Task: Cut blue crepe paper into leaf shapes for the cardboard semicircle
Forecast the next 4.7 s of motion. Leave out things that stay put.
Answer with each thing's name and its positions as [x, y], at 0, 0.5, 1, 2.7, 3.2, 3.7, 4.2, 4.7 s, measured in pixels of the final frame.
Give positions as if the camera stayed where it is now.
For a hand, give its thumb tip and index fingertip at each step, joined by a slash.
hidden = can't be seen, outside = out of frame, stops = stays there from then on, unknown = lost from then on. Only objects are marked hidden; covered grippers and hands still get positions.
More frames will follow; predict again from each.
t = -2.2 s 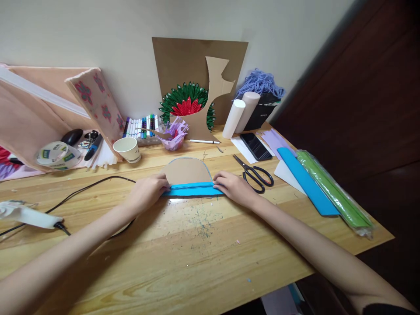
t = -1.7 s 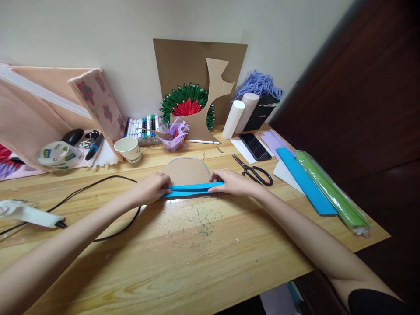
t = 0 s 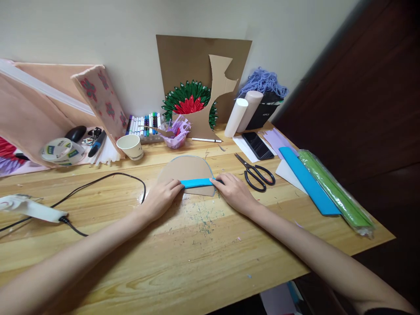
folded blue crepe paper piece: [196, 183] [197, 182] [191, 183] [210, 166] [201, 177] [194, 189] [200, 188] [203, 184]
right hand: [216, 186]/[211, 182] [214, 182]/[212, 183] [195, 182]/[195, 184] [163, 203]/[167, 192] [209, 175]/[206, 174] [210, 184]/[207, 184] [210, 190]/[202, 186] [206, 190]/[204, 184]

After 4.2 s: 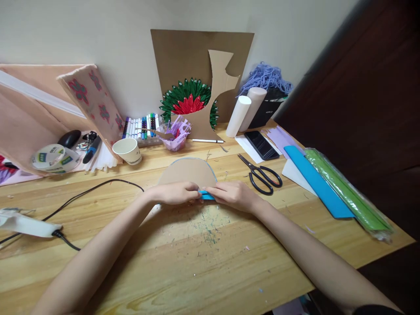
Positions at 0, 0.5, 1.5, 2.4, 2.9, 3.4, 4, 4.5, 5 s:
folded blue crepe paper piece: [203, 194] [206, 189] [204, 174] [200, 171] [198, 166] [200, 172] [210, 180] [210, 180] [207, 175]
left hand: [201, 193]/[198, 204] [204, 191]/[199, 198] [189, 173]/[188, 178] [177, 166]/[170, 173] [173, 157]/[169, 164] [199, 163]/[202, 164] [195, 164]/[195, 163] [189, 162]/[183, 166] [196, 170]/[194, 171]
right hand: [214, 196]/[206, 192] [210, 196]/[207, 189] [224, 179]/[231, 187] [228, 178]/[230, 187] [228, 176]/[235, 186] [215, 183]/[213, 178] [224, 169]/[223, 173] [225, 169]/[228, 172] [224, 182]/[224, 183]

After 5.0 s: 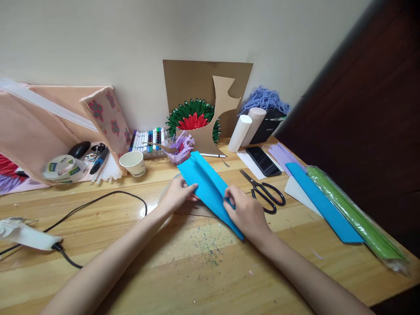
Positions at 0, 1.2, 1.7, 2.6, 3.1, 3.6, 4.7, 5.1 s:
folded blue crepe paper piece: [210, 191] [212, 212] [210, 205] [206, 201] [206, 198] [210, 203] [207, 215] [215, 204]
left hand: [199, 185]/[197, 185] [209, 187]/[208, 189] [214, 200]/[210, 197] [210, 194]/[200, 201] [206, 190]/[195, 202] [211, 198]/[195, 205] [217, 192]/[212, 199] [214, 176]/[212, 180]
right hand: [227, 199]/[226, 199] [217, 201]/[213, 201] [217, 197]/[222, 196] [241, 188]/[239, 185] [239, 189]/[238, 190] [236, 182]/[233, 177] [230, 185]/[233, 192] [225, 189]/[221, 183]

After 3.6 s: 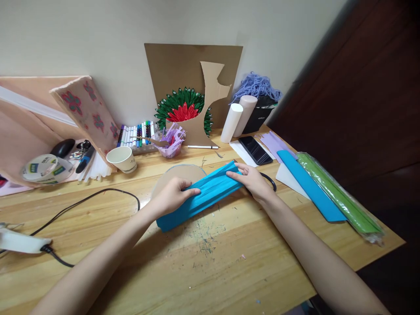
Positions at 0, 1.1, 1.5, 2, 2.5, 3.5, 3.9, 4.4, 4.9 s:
folded blue crepe paper piece: [201, 194] [199, 206] [207, 195] [207, 196] [205, 200] [206, 195] [216, 186] [212, 175] [206, 170]
left hand: [202, 190]/[187, 198] [209, 183]/[204, 191] [206, 168]/[204, 172] [204, 168]/[203, 174] [208, 172]/[204, 178] [205, 166]/[202, 173] [216, 179]/[210, 189] [210, 170]/[204, 179] [203, 166]/[198, 175]
right hand: [226, 172]/[225, 168] [221, 176]/[224, 183] [215, 180]/[213, 174] [213, 179]/[215, 180] [223, 172]/[225, 177] [216, 180]/[218, 186] [222, 177]/[220, 180] [217, 180]/[215, 186] [213, 188]/[212, 194]

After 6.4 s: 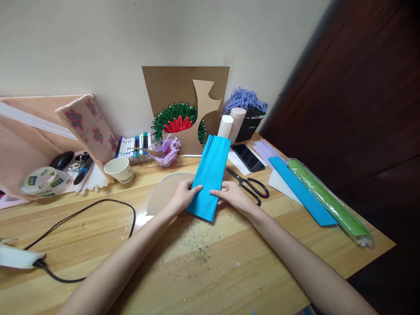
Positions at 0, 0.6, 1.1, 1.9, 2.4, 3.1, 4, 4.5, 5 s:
folded blue crepe paper piece: [210, 178] [214, 174] [213, 182] [195, 202] [197, 199] [197, 199] [193, 199] stops
left hand: [204, 185]/[201, 190] [203, 183]/[203, 188] [201, 188]/[198, 194] [202, 183]/[193, 192] [198, 179]/[192, 188] [197, 177]/[190, 186] [199, 180]/[193, 188] stops
right hand: [208, 192]/[210, 194] [210, 186]/[212, 194] [225, 171]/[228, 184] [218, 179]/[221, 182] [211, 191]/[213, 189] [214, 182]/[218, 187] [215, 188]/[218, 190] [217, 184]/[220, 187] [220, 181]/[223, 186]

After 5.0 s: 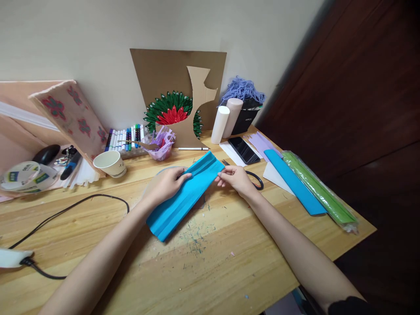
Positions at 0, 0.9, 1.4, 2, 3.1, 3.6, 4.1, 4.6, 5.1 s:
folded blue crepe paper piece: [187, 194] [184, 196] [188, 194] [191, 190] [198, 213] [189, 203] [172, 192] [164, 185] [181, 187]
left hand: [192, 174]/[185, 182] [191, 174]/[183, 183] [191, 171]/[185, 181] [188, 169]/[182, 179] [200, 190]/[200, 191] [183, 182]/[184, 186] [166, 174]/[164, 178] [158, 168]/[151, 175] [179, 188]/[178, 178]
right hand: [215, 174]/[218, 179] [218, 167]/[220, 175] [210, 171]/[211, 178] [203, 182]/[207, 184] [203, 194]/[203, 196] [208, 191]/[208, 192] [214, 183]/[216, 185] [206, 184]/[202, 179] [202, 185]/[208, 191]

